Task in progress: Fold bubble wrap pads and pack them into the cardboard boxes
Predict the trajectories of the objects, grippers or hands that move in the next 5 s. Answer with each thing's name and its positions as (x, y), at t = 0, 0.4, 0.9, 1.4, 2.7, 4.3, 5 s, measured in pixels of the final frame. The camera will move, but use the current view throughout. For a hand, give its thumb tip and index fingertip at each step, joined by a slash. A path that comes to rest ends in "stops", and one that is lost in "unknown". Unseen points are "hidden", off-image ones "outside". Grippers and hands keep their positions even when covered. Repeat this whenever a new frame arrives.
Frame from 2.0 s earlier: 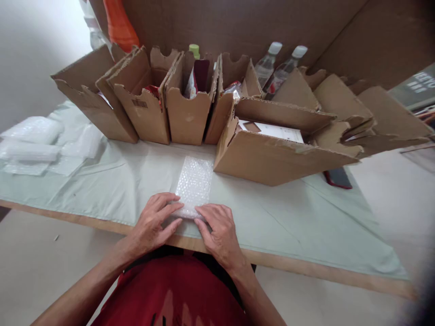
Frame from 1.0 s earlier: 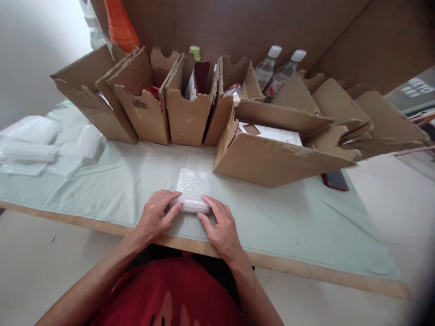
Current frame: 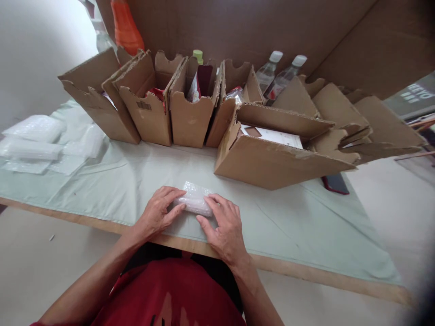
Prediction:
bubble wrap pad: (195, 199) (199, 198) (194, 209) (224, 207) (392, 161) (312, 153) (313, 152)
left hand: (182, 203)/(186, 194) (181, 196)/(179, 183) (189, 203)/(183, 181) (204, 219)/(198, 186) (209, 192)/(214, 189) (210, 194)/(217, 194) (248, 158)/(233, 136)
right hand: (200, 212)/(201, 197) (210, 206)/(206, 199) (205, 213)/(202, 207) (217, 211)/(220, 197) (434, 156)/outside (322, 139)/(310, 146) (316, 171)/(314, 160)

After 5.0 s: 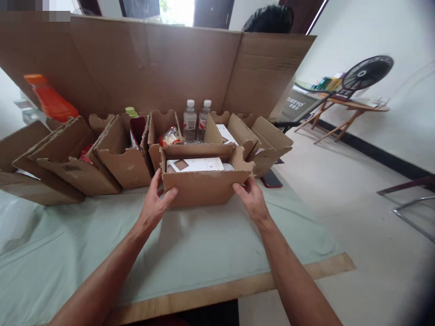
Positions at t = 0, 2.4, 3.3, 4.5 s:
cardboard box with white carton: (202, 179) (147, 165) (214, 194) (206, 181)
right hand: (232, 183)/(234, 172) (213, 196)/(214, 176) (236, 225)/(237, 208) (216, 218)/(222, 215)

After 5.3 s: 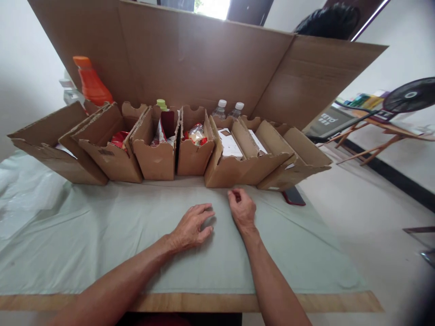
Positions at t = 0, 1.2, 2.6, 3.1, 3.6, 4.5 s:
cardboard box with red snack packet: (195, 143) (195, 143) (195, 143) (195, 143) (194, 142) (198, 188)
left hand: (208, 229)/(216, 215) (207, 230)/(215, 218) (209, 230)/(216, 219) (209, 229)/(217, 218) (210, 229)/(216, 218) (192, 287)/(203, 269)
right hand: (229, 190)/(229, 190) (218, 193)/(218, 180) (202, 167)/(199, 161) (207, 168)/(205, 160) (205, 153)/(205, 138) (233, 210)/(226, 210)

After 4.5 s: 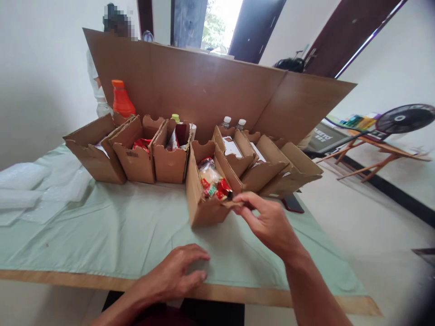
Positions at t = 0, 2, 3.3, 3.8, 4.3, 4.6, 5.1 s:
cardboard box with red snack packet: (211, 186) (225, 198) (220, 181) stops
bubble wrap pad: (76, 185) (76, 185) (76, 185) (73, 182) (173, 207) (190, 227) (198, 232)
left hand: (203, 271)/(212, 259) (188, 213)/(185, 200) (131, 204)/(132, 191) (75, 191)/(75, 186) (174, 224)/(176, 216) (192, 247)/(196, 236) (172, 220)/(172, 216)
right hand: (240, 204)/(233, 204) (236, 218)/(237, 218) unknown

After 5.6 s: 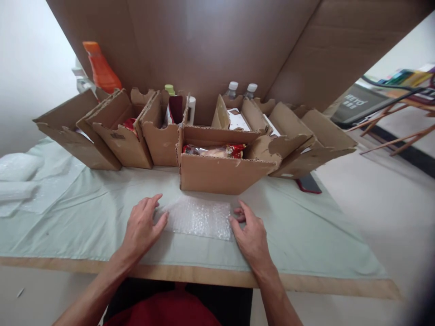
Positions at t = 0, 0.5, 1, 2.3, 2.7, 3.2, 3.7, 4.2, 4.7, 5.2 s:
bubble wrap pad: (199, 218) (192, 216) (190, 216) (188, 220) (191, 221) (188, 224) (191, 226) (166, 238) (150, 224) (144, 229)
left hand: (162, 210)/(162, 196) (185, 230)/(192, 214) (167, 206)/(163, 205) (173, 232)/(174, 215) (171, 230)/(173, 218) (162, 221)/(159, 206) (161, 220)/(160, 214) (141, 200)/(145, 182) (133, 214)/(146, 199) (139, 230)/(145, 217)
right hand: (233, 216)/(235, 201) (202, 223)/(196, 211) (204, 224)/(200, 213) (217, 219)/(215, 210) (218, 207)/(221, 196) (218, 211)/(219, 207) (218, 218)/(221, 199) (193, 249)/(192, 217) (171, 246)/(163, 226) (166, 241)/(166, 231)

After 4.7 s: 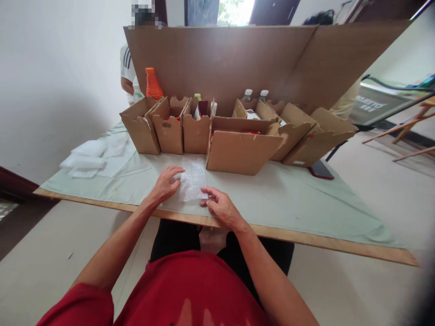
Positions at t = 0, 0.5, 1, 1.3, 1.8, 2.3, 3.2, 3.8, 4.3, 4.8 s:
bubble wrap pad: (194, 182) (192, 183) (192, 179) (193, 187) (191, 186) (192, 189) (196, 204) (243, 175) (279, 117) (260, 145)
left hand: (176, 181)/(186, 172) (181, 193)/(184, 185) (182, 192)/(182, 181) (181, 200)/(186, 195) (184, 194)/(186, 186) (186, 189)/(187, 183) (194, 205)/(191, 196) (202, 178)/(201, 172) (225, 148)/(232, 149) (222, 147)/(229, 129)
right hand: (206, 203)/(199, 190) (204, 196)/(202, 193) (200, 197)/(194, 194) (200, 198)/(196, 197) (200, 199)/(195, 195) (200, 199)/(196, 190) (206, 207)/(206, 196) (256, 176)/(256, 175) (292, 107)/(286, 112) (266, 138)/(262, 138)

